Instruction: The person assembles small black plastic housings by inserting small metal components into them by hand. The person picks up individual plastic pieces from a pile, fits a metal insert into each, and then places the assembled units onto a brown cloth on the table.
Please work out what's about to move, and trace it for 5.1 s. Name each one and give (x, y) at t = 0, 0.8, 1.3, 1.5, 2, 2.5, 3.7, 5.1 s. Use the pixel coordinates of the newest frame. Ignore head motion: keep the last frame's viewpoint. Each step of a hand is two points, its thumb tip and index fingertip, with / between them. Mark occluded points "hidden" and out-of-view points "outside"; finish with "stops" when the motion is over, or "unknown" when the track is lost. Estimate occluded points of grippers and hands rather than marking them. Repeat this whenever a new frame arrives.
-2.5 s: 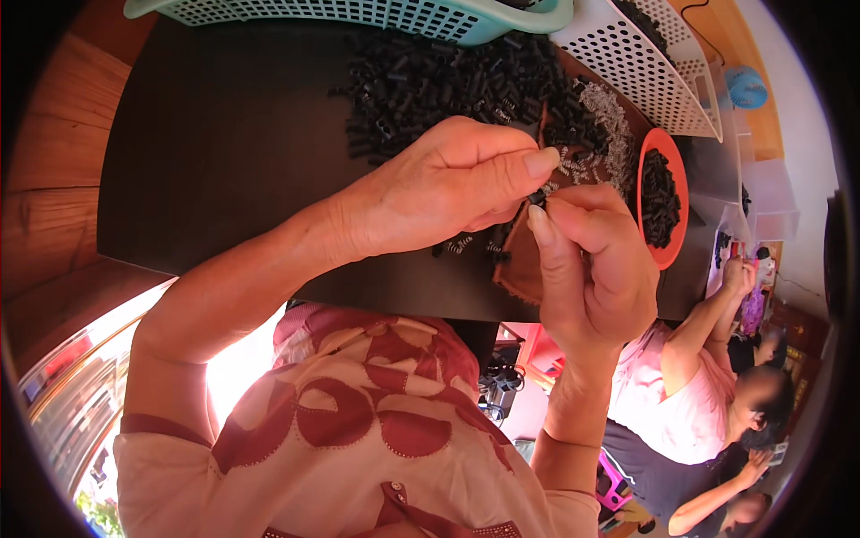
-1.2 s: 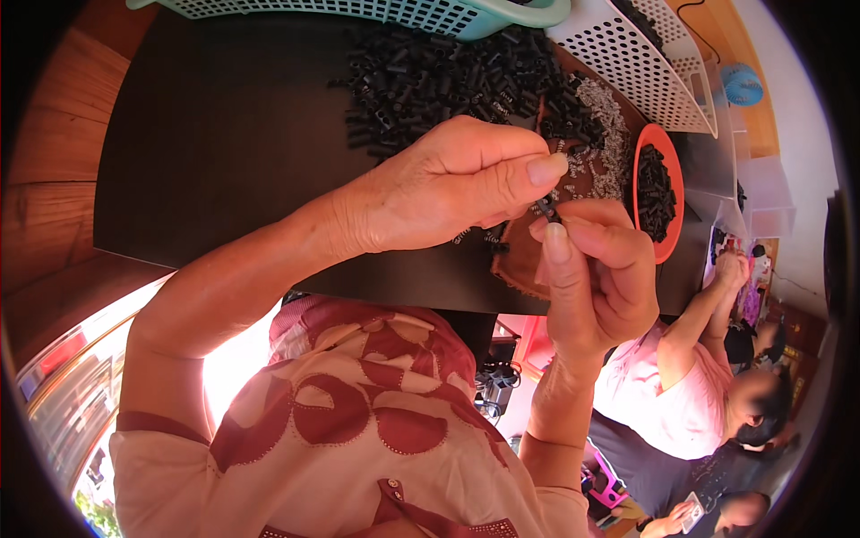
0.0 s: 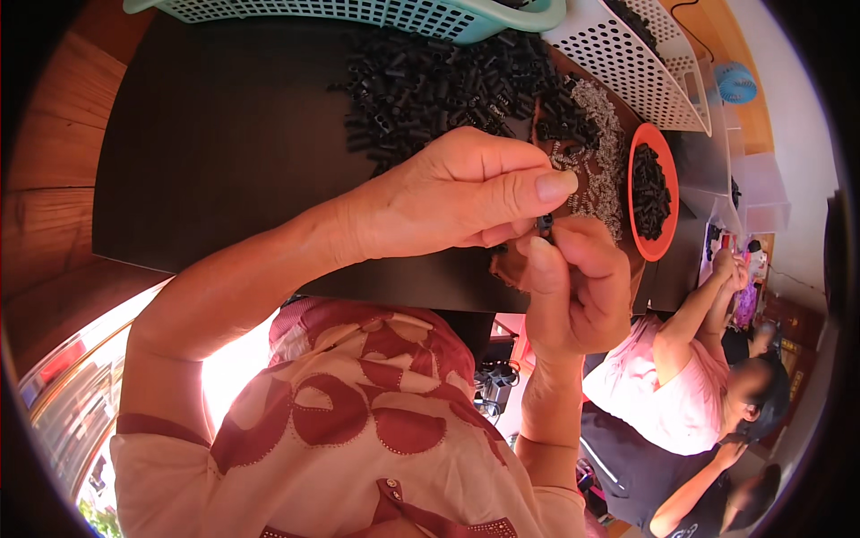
black plastic housing: (544, 223) (541, 243) (659, 190) hidden hidden hidden hidden hidden
left hand: (561, 175)/(520, 221) (568, 197)/(528, 243) (518, 80)/(490, 176) (484, 67)/(482, 141) (432, 2)/(446, 74) (451, 6)/(465, 74) (520, 64)/(513, 121) (463, 32)/(478, 63)
right hand: (520, 236)/(553, 234) (504, 236)/(544, 218) (655, 197)/(661, 189) (652, 187)/(657, 181) (571, 153)/(569, 143) (515, 155)/(522, 141) (538, 119)/(541, 106) (525, 117)/(525, 111)

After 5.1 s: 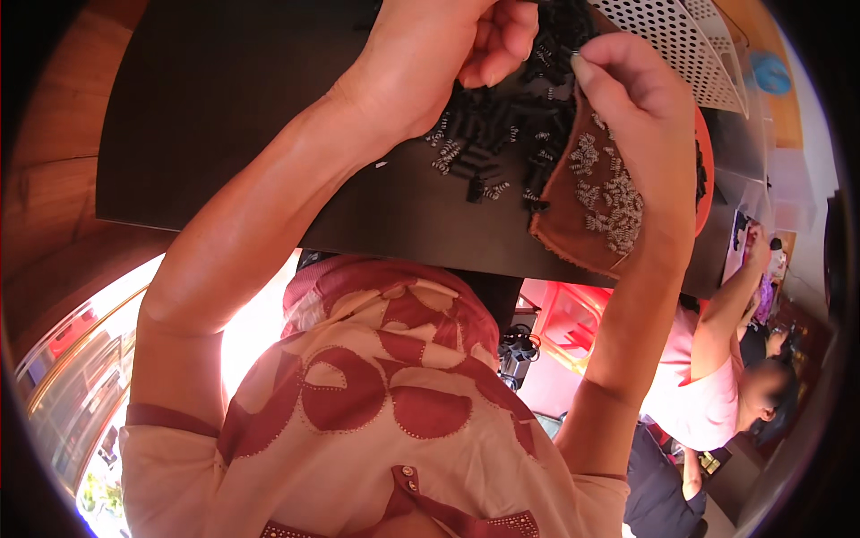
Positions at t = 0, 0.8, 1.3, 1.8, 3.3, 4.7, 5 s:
black plastic housing: hidden (566, 52) (564, 46) (564, 31) (572, 94) (608, 149) (606, 159)
small black plastic insert: hidden hidden hidden hidden (624, 131) (616, 163) (612, 171)
left hand: outside/(523, 2) (548, 15)/(553, 67) (548, 22)/(553, 62) (554, 2)/(565, 52) (565, 51)/(562, 95) (616, 126)/(594, 143) (619, 124)/(597, 156)
right hand: (570, 69)/(569, 64) (606, 70)/(597, 48) (596, 67)/(595, 60) (583, 36)/(583, 45) (619, 147)/(643, 137) (612, 177)/(637, 179) (599, 180)/(626, 181)

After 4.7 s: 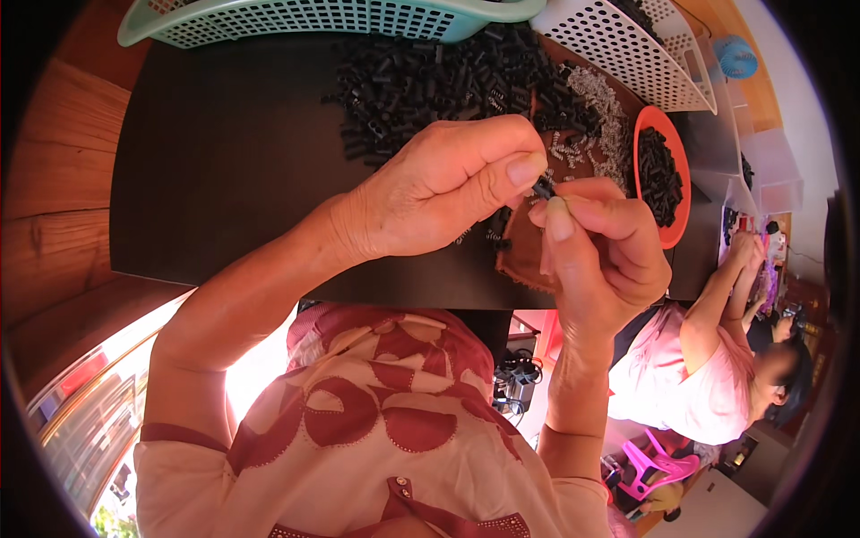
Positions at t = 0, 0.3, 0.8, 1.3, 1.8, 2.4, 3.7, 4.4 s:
black plastic housing: (540, 184) (541, 193) (546, 211) (543, 219) (539, 219) (538, 224) (533, 224) hidden
small black plastic insert: (550, 195) (549, 202) (559, 225) (553, 238) (548, 234) (540, 238) hidden hidden
left hand: (540, 165)/(533, 179) (542, 162)/(535, 190) (543, 183)/(528, 206) (544, 186)/(532, 211) (542, 186)/(531, 214) (550, 187)/(534, 214) (556, 186)/(508, 223) (444, 30)/(459, 97)
right hand: (548, 208)/(569, 207) (539, 212)/(561, 210) (542, 233)/(570, 224) (527, 240)/(560, 238) (528, 239)/(557, 239) (517, 241)/(548, 239) (504, 223)/(535, 209) (665, 169)/(667, 154)

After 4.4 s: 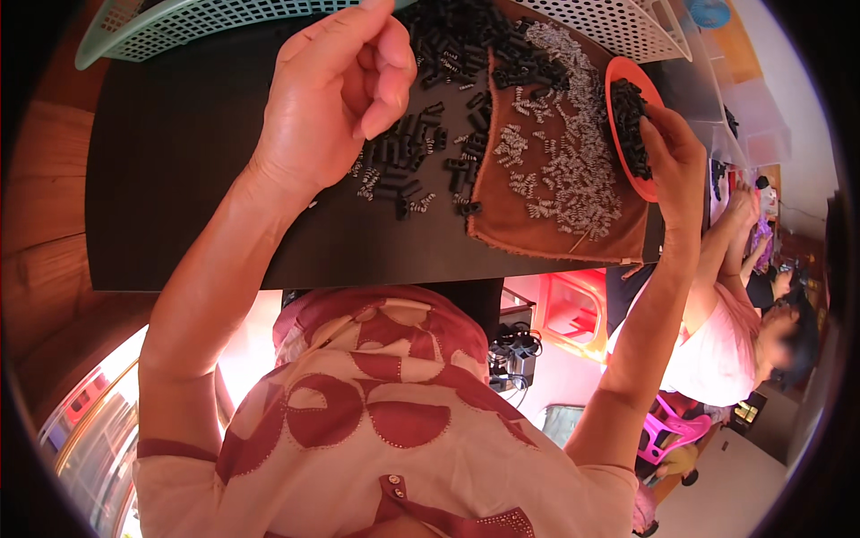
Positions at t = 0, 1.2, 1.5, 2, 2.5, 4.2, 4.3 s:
black plastic housing: hidden (486, 68) (481, 62) (409, 10) (417, 18) hidden hidden
left hand: outside/(393, 56) (455, 26)/(459, 89) (465, 32)/(474, 94) outside/(411, 23) outside/(405, 26) outside/(388, 28) outside/(388, 27)
right hand: (643, 120)/(645, 104) (492, 84)/(499, 60) (493, 78)/(483, 48) (485, 82)/(490, 79) (478, 80)/(479, 72) (455, 104)/(451, 90) (453, 102)/(453, 88)

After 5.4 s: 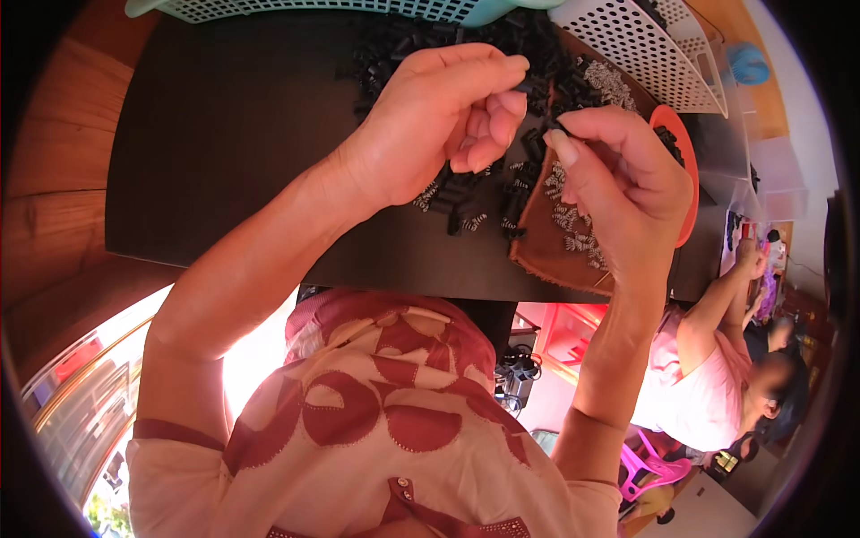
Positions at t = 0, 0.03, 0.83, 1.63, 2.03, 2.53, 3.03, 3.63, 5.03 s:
black plastic housing: (521, 85) (524, 88) (561, 145) (553, 154) (563, 177) (556, 190) (563, 181) (560, 185) (555, 154)
small black plastic insert: (556, 126) (559, 127) (575, 157) hidden hidden hidden hidden hidden hidden
left hand: (514, 55)/(517, 96) (518, 60)/(519, 99) (551, 107)/(557, 137) (562, 112)/(544, 155) (573, 132)/(548, 173) (571, 141)/(546, 178) (568, 133)/(550, 172) (585, 141)/(548, 188) (554, 111)/(560, 141)
right hand: (561, 140)/(566, 128) (563, 142)/(568, 130) (577, 173)/(591, 162) (559, 173)/(574, 164) (551, 194)/(575, 186) (542, 200)/(567, 193) (543, 197)/(574, 194) (542, 189)/(570, 146) (544, 176)/(571, 173)

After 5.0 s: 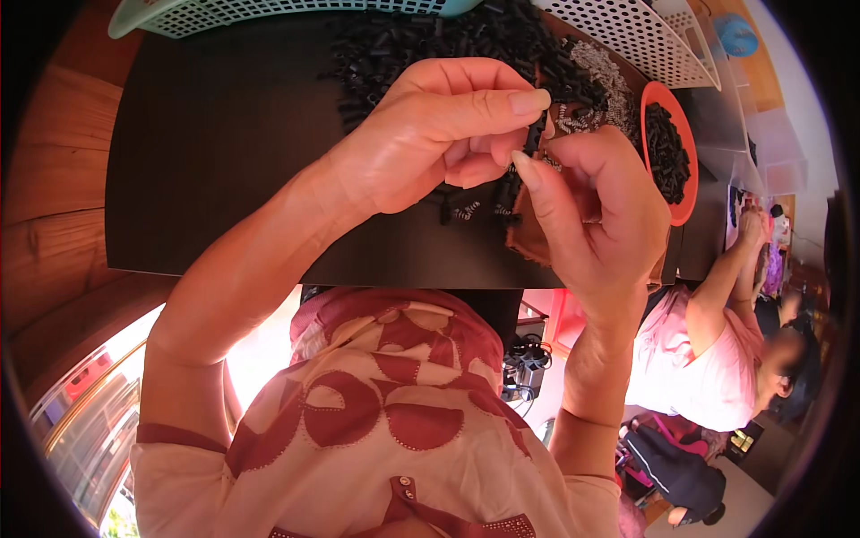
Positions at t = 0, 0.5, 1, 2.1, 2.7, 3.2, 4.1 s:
left hand: (528, 88)/(540, 120) (531, 89)/(540, 112) (530, 96)/(524, 132) (625, 303)/(614, 276) outside (429, 205)/(414, 244) (514, 84)/(514, 138)
right hand: (527, 157)/(553, 151) (529, 146)/(552, 145) (517, 149)/(538, 111) (676, 145)/(680, 145) (540, 140)/(540, 123) (491, 122)/(485, 101) (521, 135)/(525, 100)

